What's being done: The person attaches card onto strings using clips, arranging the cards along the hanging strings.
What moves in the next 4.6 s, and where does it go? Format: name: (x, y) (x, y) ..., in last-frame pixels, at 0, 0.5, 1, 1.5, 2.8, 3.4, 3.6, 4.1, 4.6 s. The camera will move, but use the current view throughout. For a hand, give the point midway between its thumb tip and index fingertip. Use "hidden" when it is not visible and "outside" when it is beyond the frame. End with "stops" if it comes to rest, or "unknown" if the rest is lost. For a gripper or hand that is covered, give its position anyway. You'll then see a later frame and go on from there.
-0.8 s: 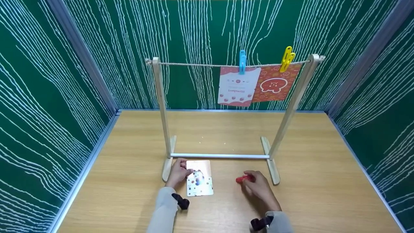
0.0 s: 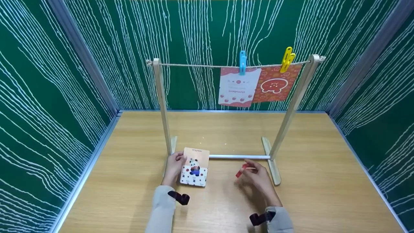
panda card with polka dots: (195, 168) (192, 154) (192, 141) (192, 131) (195, 102) (196, 93) (197, 90) (197, 87) (198, 86)
red clothespin: (242, 170) (238, 161) (233, 151) (231, 137) (222, 98) (219, 83) (217, 79) (214, 69) (210, 62)
left hand: (194, 154) (190, 142) (189, 129) (188, 118) (189, 89) (189, 79) (190, 76) (190, 72) (190, 71)
right hand: (252, 163) (247, 155) (240, 145) (240, 132) (233, 95) (230, 79) (229, 74) (227, 64) (222, 56)

